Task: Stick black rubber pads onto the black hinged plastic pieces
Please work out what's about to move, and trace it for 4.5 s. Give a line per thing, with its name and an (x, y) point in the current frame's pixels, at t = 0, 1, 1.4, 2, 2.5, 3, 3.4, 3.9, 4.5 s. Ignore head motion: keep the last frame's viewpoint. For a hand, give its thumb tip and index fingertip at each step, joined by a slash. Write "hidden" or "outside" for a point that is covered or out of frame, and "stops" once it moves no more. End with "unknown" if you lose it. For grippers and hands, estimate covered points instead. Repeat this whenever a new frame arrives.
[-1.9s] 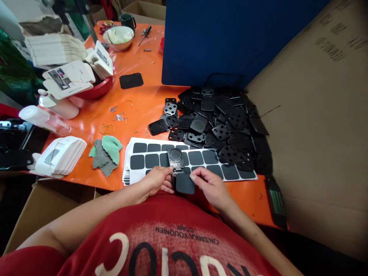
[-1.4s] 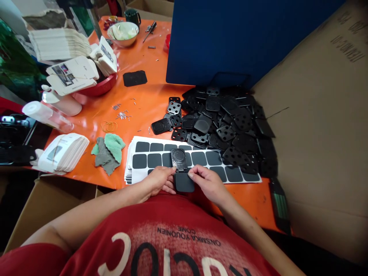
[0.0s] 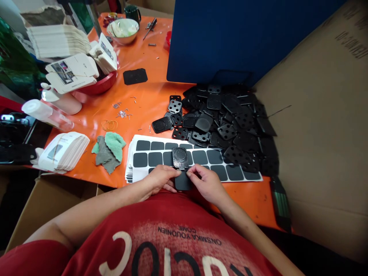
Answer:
black hinged plastic piece: (182, 169) (181, 168) (120, 179) hidden hidden hidden hidden hidden hidden
black rubber pad: (183, 181) (180, 181) (117, 194) hidden hidden hidden hidden hidden hidden
black rubber pad: (140, 159) (140, 159) (140, 159) (140, 159) (140, 159) (168, 153) (174, 154) (174, 155) (183, 154)
white backing sheet of black pads: (199, 166) (199, 166) (199, 166) (199, 166) (200, 165) (206, 163) stops
left hand: (182, 172)/(180, 177) (185, 183)/(181, 174) (127, 186)/(125, 182) (99, 196)/(92, 204) (148, 168)/(146, 168) (170, 162)/(165, 164) (174, 162)/(172, 164) stops
right hand: (188, 172)/(189, 177) (184, 174)/(187, 177) (180, 162)/(178, 166) (152, 171)/(149, 158) (160, 165)/(157, 155) (175, 160)/(174, 153) (180, 156)/(175, 153) (175, 161)/(170, 157) (187, 158)/(176, 154)

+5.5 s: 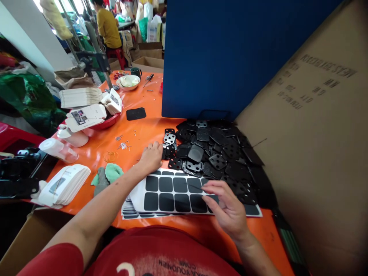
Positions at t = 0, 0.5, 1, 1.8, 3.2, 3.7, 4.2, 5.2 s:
black hinged plastic piece: (164, 153) (183, 179) (168, 196) (171, 199) (169, 200) (134, 200) outside hidden
black rubber pad: (194, 186) (202, 165) (188, 199) (171, 213) (169, 215) (124, 215) outside hidden
left hand: (158, 158)/(162, 149) (174, 185)/(170, 172) (169, 194)/(173, 201) (166, 189)/(178, 202) (175, 203)/(178, 209) (132, 219)/(129, 217) (45, 272)/outside (152, 195)/(149, 190)
right hand: (206, 195)/(203, 189) (193, 188)/(204, 175) (197, 196)/(198, 200) (179, 206)/(184, 213) (177, 208)/(183, 216) (175, 206)/(181, 214) (159, 203)/(154, 201) (168, 217)/(159, 221)

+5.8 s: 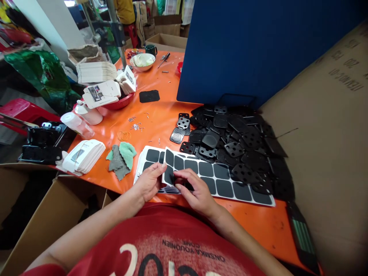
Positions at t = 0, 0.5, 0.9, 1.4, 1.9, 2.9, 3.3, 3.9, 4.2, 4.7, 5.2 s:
black rubber pad: (169, 176) (180, 175) (175, 179) (174, 182) (178, 187) (179, 188) (177, 190) (176, 189) (176, 190) (179, 190) (191, 190)
white backing sheet of black pads: (207, 178) (208, 177) (207, 177) (206, 179) (210, 181) (211, 182) (213, 185) (212, 183) (209, 183) (209, 184) (194, 186)
left hand: (168, 164)/(163, 170) (177, 168)/(173, 172) (173, 171)/(169, 173) (171, 174)/(166, 176) (174, 177)/(170, 180) (175, 174)/(169, 180) (174, 178)/(168, 181) (173, 179)/(167, 181) (172, 177)/(166, 181) (171, 176)/(166, 180) (162, 176)/(158, 180)
right hand: (179, 184)/(174, 174) (182, 179)/(177, 166) (181, 180)/(171, 171) (185, 181)/(172, 180) (182, 183)/(171, 183) (176, 185)/(172, 174) (174, 188)/(170, 178) (175, 188)/(171, 178) (178, 188)/(174, 187) (183, 190)/(172, 188) (199, 190)/(195, 187)

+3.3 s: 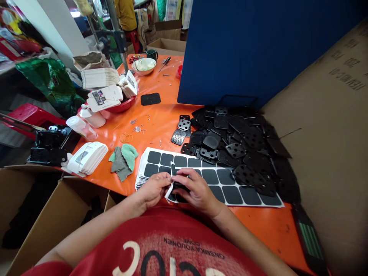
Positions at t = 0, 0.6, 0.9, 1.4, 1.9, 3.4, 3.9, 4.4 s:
black hinged plastic piece: (181, 131) (181, 131) (181, 131) (181, 131) (181, 131) (181, 131) (182, 128) (200, 189)
black rubber pad: (178, 191) (177, 190) (177, 191) (179, 191) (192, 191) (205, 184) (217, 176) (232, 167)
white backing sheet of black pads: (212, 185) (211, 183) (211, 184) (212, 184) (201, 183) (211, 188) stops
left hand: (175, 179)/(169, 182) (173, 180)/(168, 182) (172, 178)/(166, 182) (172, 177)/(167, 181) (163, 177)/(159, 181) (179, 138)/(167, 133) (186, 133)/(180, 128) (201, 196)/(201, 191)
right hand: (175, 189)/(171, 178) (176, 189)/(171, 179) (179, 189)/(175, 188) (184, 191)/(172, 189) (200, 191)/(195, 188) (212, 189)/(213, 188) unknown

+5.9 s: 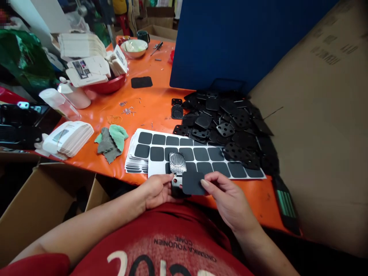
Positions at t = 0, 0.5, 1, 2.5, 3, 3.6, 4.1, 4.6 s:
black hinged plastic piece: hidden hidden hidden hidden hidden (207, 137) (159, 162) (135, 157)
black rubber pad: (194, 183) (183, 189) (182, 189) (177, 190) hidden hidden hidden hidden
left hand: (173, 175)/(180, 180) (171, 168)/(184, 180) (170, 168)/(184, 180) (184, 190)/(179, 185) unknown
right hand: (204, 179)/(205, 183) (190, 186)/(193, 192) (188, 185)/(192, 191) (186, 185)/(192, 197) (215, 148)/(216, 144) (216, 138)/(212, 135) (184, 161)/(181, 148) (160, 157)/(155, 144)

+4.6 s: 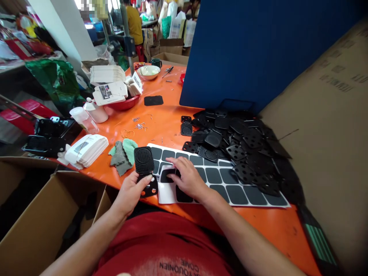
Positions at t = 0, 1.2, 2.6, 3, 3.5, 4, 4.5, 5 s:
black hinged plastic piece: (146, 172) (161, 174) (158, 179) (156, 180) (157, 183) (157, 183) (147, 180) (161, 163)
black rubber pad: (168, 176) (176, 189) (175, 192) (175, 192) (178, 195) (181, 193) (196, 201) (256, 193)
white backing sheet of black pads: (217, 186) (218, 189) (218, 195) (216, 195) (216, 195) (215, 196) (209, 197) (209, 197)
left hand: (152, 175)/(153, 171) (165, 178)/(164, 174) (160, 186)/(166, 180) (158, 183)/(163, 183) (158, 186)/(162, 189) (159, 186)/(160, 187) (154, 185)/(153, 178) (180, 185)/(176, 182)
right hand: (170, 174)/(165, 160) (170, 193)/(169, 175) (167, 197)/(169, 186) (169, 196)/(167, 184) (171, 199)/(170, 194) (176, 192)/(171, 186) (205, 202)/(202, 202) (270, 199)/(270, 198)

